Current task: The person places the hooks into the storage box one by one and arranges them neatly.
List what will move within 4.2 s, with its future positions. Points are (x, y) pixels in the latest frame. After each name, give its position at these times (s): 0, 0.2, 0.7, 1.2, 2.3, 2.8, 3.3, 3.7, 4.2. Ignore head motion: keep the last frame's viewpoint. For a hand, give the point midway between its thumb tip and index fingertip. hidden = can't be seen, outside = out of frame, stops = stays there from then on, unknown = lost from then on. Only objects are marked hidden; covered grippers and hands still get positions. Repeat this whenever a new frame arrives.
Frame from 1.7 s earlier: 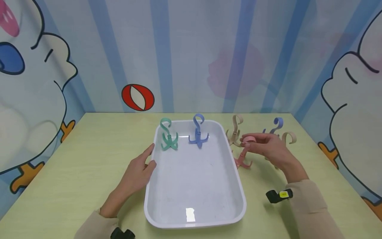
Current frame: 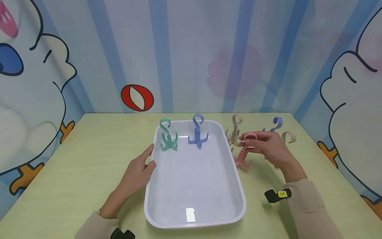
pink plastic hook: (244, 153) (244, 152) (243, 150) (245, 148) (239, 145) (223, 146) (209, 148) (199, 150) (191, 151)
right hand: (238, 138) (238, 138) (238, 137) (241, 135) (236, 131) (218, 131) (203, 134) (193, 134) (185, 137)

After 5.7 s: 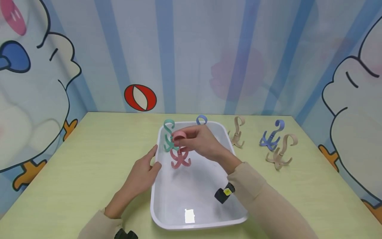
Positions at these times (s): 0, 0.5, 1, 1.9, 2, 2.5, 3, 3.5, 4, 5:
pink plastic hook: (180, 153) (177, 155) (175, 155) (172, 157) stops
right hand: (175, 139) (171, 141) (170, 141) (168, 143) (168, 143) (168, 142) (168, 142) (171, 138) (184, 135) (209, 130)

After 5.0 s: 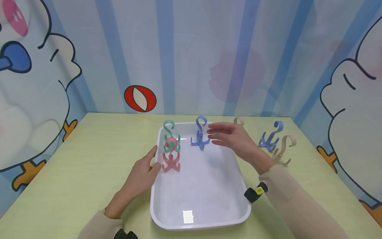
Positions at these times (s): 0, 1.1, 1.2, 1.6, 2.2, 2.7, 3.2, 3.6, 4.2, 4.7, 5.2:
right hand: (208, 130) (226, 131) (227, 132) (231, 133) (239, 135) (246, 137) (254, 140) (261, 142) (271, 143) (280, 146) (284, 148)

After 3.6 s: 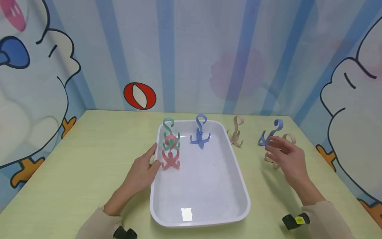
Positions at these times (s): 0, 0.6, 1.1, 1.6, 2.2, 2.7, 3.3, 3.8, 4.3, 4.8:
right hand: (261, 140) (271, 142) (280, 144) (284, 147) (285, 145) (282, 141) (276, 137) (273, 137) (272, 136) (271, 134)

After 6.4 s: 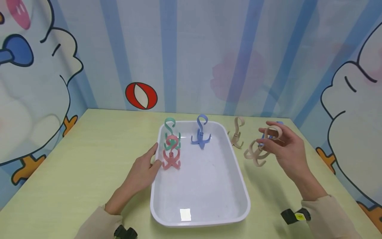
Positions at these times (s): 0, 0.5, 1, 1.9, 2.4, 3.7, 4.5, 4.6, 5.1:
beige plastic hook: (260, 148) (252, 145) (243, 145) (225, 145) (217, 143) (205, 148) stops
right hand: (256, 130) (249, 127) (239, 126) (220, 127) (212, 124) (201, 131) (200, 136) stops

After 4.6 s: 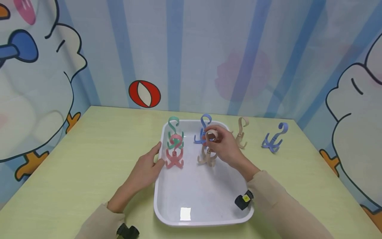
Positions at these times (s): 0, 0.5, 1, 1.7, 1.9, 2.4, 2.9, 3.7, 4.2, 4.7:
right hand: (203, 136) (203, 136) (203, 137) (204, 136) (205, 134) (207, 129) (214, 122) (236, 120) (240, 123) (241, 128)

